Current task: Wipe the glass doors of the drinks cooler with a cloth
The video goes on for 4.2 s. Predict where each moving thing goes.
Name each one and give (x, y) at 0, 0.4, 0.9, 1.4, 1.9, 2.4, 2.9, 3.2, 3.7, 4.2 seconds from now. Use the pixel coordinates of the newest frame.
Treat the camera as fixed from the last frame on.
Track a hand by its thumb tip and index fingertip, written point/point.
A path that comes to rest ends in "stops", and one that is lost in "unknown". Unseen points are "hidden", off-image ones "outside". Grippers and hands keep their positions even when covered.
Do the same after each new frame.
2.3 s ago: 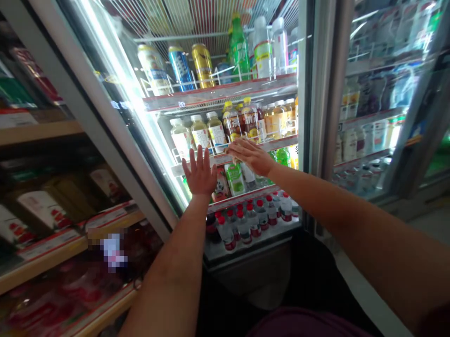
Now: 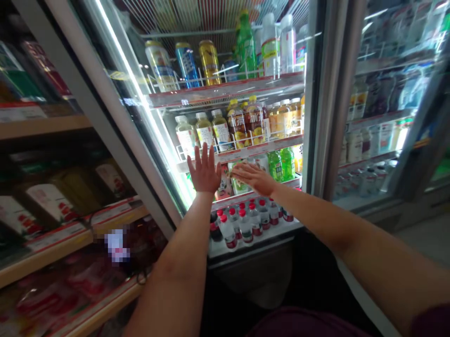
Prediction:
small beige cloth: (234, 174) (234, 166) (234, 160) (234, 100) (241, 172) (267, 120) (255, 169) (275, 135) (291, 136) (306, 137)
right hand: (244, 181)/(229, 178) (245, 174)/(230, 170) (244, 165)/(229, 160) (238, 110)/(228, 90) (250, 177)/(236, 178) (269, 131)/(261, 115) (267, 170)/(252, 171) (279, 144)/(269, 132) unknown

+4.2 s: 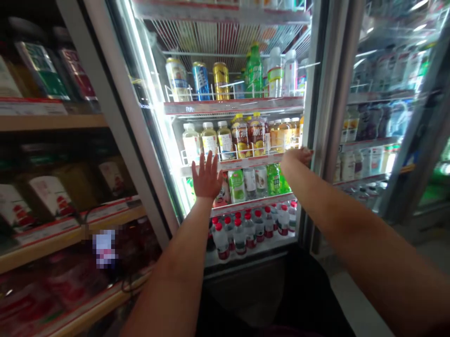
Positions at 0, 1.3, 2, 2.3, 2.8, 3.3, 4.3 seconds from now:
small beige cloth: (304, 154) (243, 157) (288, 164) (274, 142) (239, 194) (286, 154) (279, 168)
right hand: (286, 138)/(290, 125) (251, 164)/(244, 148) (290, 168)/(289, 154) (274, 152)/(275, 136) (251, 202)/(236, 198) (287, 159)/(289, 142) (282, 175)/(277, 161)

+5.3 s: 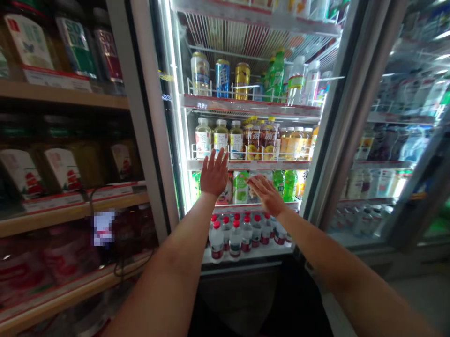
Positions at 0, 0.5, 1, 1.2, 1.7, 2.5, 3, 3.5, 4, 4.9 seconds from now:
small beige cloth: (252, 183) (301, 160) (252, 149) (236, 173) (261, 145) (268, 185) (278, 157) (251, 160) (245, 199) (250, 159)
right hand: (260, 192)/(248, 182) (299, 166)/(303, 152) (257, 159)/(250, 142) (245, 184)/(231, 175) (267, 157)/(256, 144) (270, 194)/(276, 180) (280, 163)/(281, 147) (257, 171)/(248, 155) (253, 207)/(239, 202) (255, 171)/(245, 157)

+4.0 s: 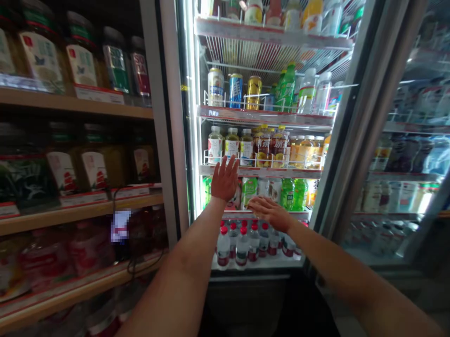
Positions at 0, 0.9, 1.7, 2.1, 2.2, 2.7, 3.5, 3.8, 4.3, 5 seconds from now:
small beige cloth: (254, 205) (260, 166) (288, 177) (270, 189) (274, 185) (260, 192) (265, 176) (265, 172) (256, 173) (259, 176)
right hand: (261, 214)/(248, 208) (265, 177)/(255, 164) (294, 186)/(289, 172) (280, 198)/(268, 186) (284, 193)/(273, 180) (269, 200)/(255, 189) (271, 188)/(261, 174) (269, 183)/(261, 168) (263, 184)/(253, 170) (265, 185)/(254, 172)

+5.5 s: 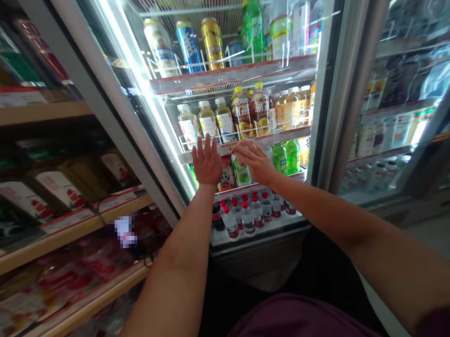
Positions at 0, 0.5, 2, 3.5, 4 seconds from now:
small beige cloth: (238, 154) (238, 144) (222, 140) (233, 140) (236, 138)
left hand: (218, 155)/(215, 138) (218, 155)/(215, 138) (234, 165)/(236, 147) (232, 146)/(241, 144) (235, 151)/(245, 137)
right hand: (249, 163)/(231, 153) (247, 156)/(231, 143) (235, 153)/(223, 134) (268, 167)/(259, 139) (266, 168)/(260, 140)

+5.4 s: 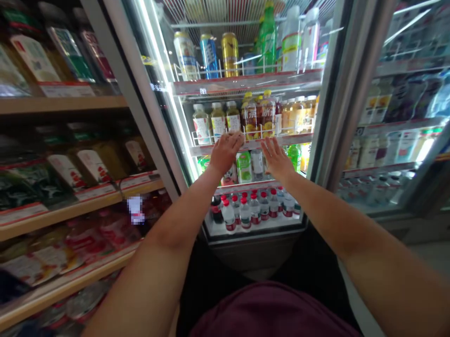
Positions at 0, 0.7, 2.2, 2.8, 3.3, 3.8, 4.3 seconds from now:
small beige cloth: (238, 139) (238, 148) (232, 150) (217, 151) (216, 149) (235, 158) (234, 150)
left hand: (237, 149)/(245, 140) (233, 157)/(245, 150) (233, 164)/(238, 151) (221, 164)/(223, 151) (223, 164)/(222, 148) (234, 166)/(237, 152) (228, 160)/(238, 147)

